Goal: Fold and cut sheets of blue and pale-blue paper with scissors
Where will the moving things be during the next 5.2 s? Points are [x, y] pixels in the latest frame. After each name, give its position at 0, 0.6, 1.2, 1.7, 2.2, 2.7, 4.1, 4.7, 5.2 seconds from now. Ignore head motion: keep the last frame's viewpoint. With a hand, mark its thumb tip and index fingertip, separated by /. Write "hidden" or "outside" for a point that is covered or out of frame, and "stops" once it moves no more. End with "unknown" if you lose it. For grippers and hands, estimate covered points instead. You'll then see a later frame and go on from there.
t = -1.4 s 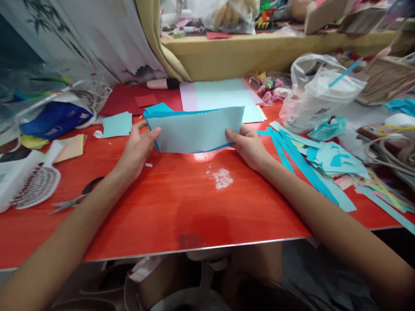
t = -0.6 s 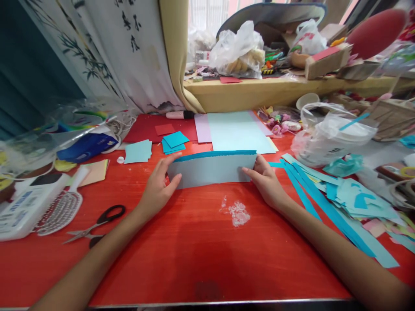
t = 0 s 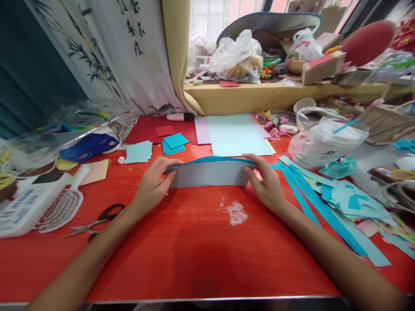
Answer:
stack of blue and pale-blue paper rectangles: [210, 173] [210, 170] [152, 144] [145, 153] stops
large pale-blue paper sheet: [237, 135] [237, 135] [237, 135] [237, 135] [237, 135] [241, 132] [249, 205] [191, 238] [195, 209]
left hand: [175, 171]/[183, 164] [181, 175]/[180, 165] [136, 158]/[136, 155] [124, 160]/[114, 159] unknown
right hand: [248, 168]/[244, 158] [245, 170]/[244, 155] [241, 169]/[236, 162] [240, 171]/[233, 168] [264, 158]/[257, 155] [263, 159]/[255, 157] [263, 162]/[254, 159] [221, 208]/[211, 191] [220, 215]/[210, 185]

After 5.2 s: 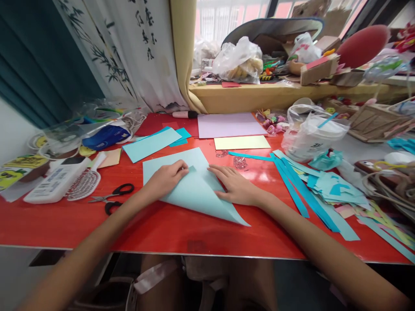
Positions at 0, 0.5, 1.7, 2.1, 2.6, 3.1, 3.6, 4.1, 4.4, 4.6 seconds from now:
large pale-blue paper sheet: [191, 186] [192, 178] [201, 180] [204, 180] [203, 180] [202, 180] stops
left hand: [187, 169]/[186, 173] [203, 162]/[202, 164] [203, 167]/[197, 171] [203, 166]/[197, 170] stops
right hand: [213, 194]/[206, 170] [209, 196]/[202, 170] [207, 242]/[197, 225] [211, 242]/[202, 221] [204, 242]/[219, 206] [208, 247]/[216, 217] [213, 249]/[219, 224] [214, 252]/[221, 229] [219, 249]/[223, 230] [221, 248]/[223, 229]

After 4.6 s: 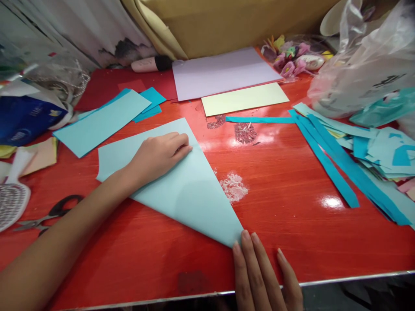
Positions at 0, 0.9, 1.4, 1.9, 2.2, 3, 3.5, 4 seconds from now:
large pale-blue paper sheet: [182, 184] [181, 183] [182, 185] [183, 185] [188, 189] [184, 174] [196, 165] [182, 147]
left hand: [188, 148]/[184, 152] [189, 148]/[183, 152] [188, 148]/[183, 152] [188, 149]/[183, 152] [178, 157]/[183, 147] outside/[264, 282] [200, 271]/[230, 245] [170, 214]/[190, 190]
right hand: [230, 286]/[229, 245] [243, 290]/[231, 247] [240, 291]/[240, 253] unknown

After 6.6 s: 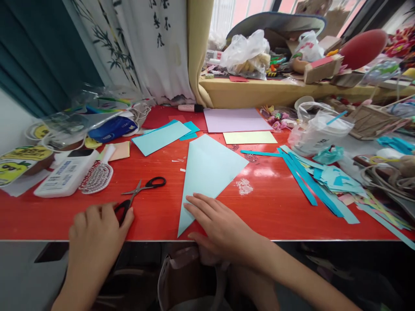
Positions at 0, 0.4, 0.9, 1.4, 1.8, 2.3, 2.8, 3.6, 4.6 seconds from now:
large pale-blue paper sheet: [209, 173] [208, 172] [211, 177] [210, 179] [206, 179] [204, 176] [195, 168] [199, 144] [196, 101]
black-handled scissors: [136, 193] [131, 190] [207, 144] [244, 140] [255, 136] [248, 139] [258, 142] [263, 133] [229, 170]
left hand: [133, 215]/[126, 207] [135, 204]/[125, 218] [203, 154]/[194, 166] [216, 163]/[212, 161] [212, 169]/[214, 155] [199, 152]/[201, 143] [190, 149]/[194, 136] [182, 138]/[184, 137] [164, 117]/[166, 117]
right hand: [190, 233]/[185, 205] [163, 203]/[159, 188] [208, 154]/[199, 147] [233, 151]/[231, 149] [247, 140]/[245, 146] [245, 141]/[237, 149] [247, 140]/[246, 145] [249, 138]/[251, 144] [222, 181]/[230, 190]

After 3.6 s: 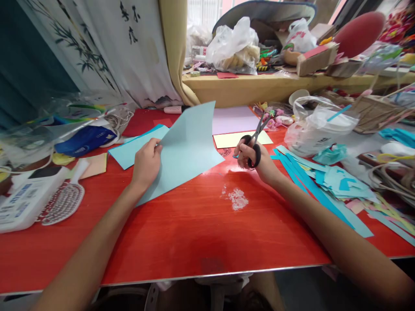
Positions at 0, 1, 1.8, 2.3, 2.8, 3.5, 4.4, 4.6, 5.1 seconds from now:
large pale-blue paper sheet: [184, 154] [170, 106] [178, 110] [178, 113] [177, 112] [178, 112] [187, 116] stops
black-handled scissors: [254, 142] [218, 188] [219, 186] [219, 184] stops
left hand: [163, 148]/[166, 146] [133, 128]/[137, 127] [136, 129]/[141, 128] [134, 128]/[141, 126] [134, 128]/[139, 125] [136, 128]/[141, 126] [149, 132]/[152, 133] stops
right hand: [239, 145]/[242, 151] [209, 200]/[221, 209] [209, 196]/[217, 207] [208, 193]/[220, 205] [208, 193]/[224, 205] [207, 192]/[221, 205] [208, 189]/[227, 206] stops

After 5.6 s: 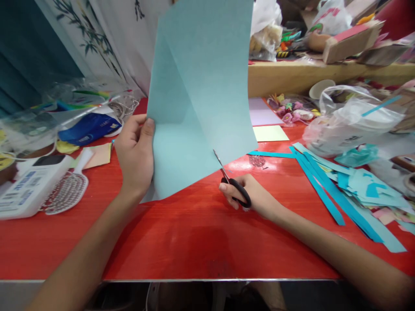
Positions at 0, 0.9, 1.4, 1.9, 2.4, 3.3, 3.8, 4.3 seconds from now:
large pale-blue paper sheet: [199, 102] [193, 102] [209, 112] [209, 112] [208, 112] stops
left hand: [153, 120]/[158, 120] [153, 121]/[157, 121] [163, 126]/[167, 126] stops

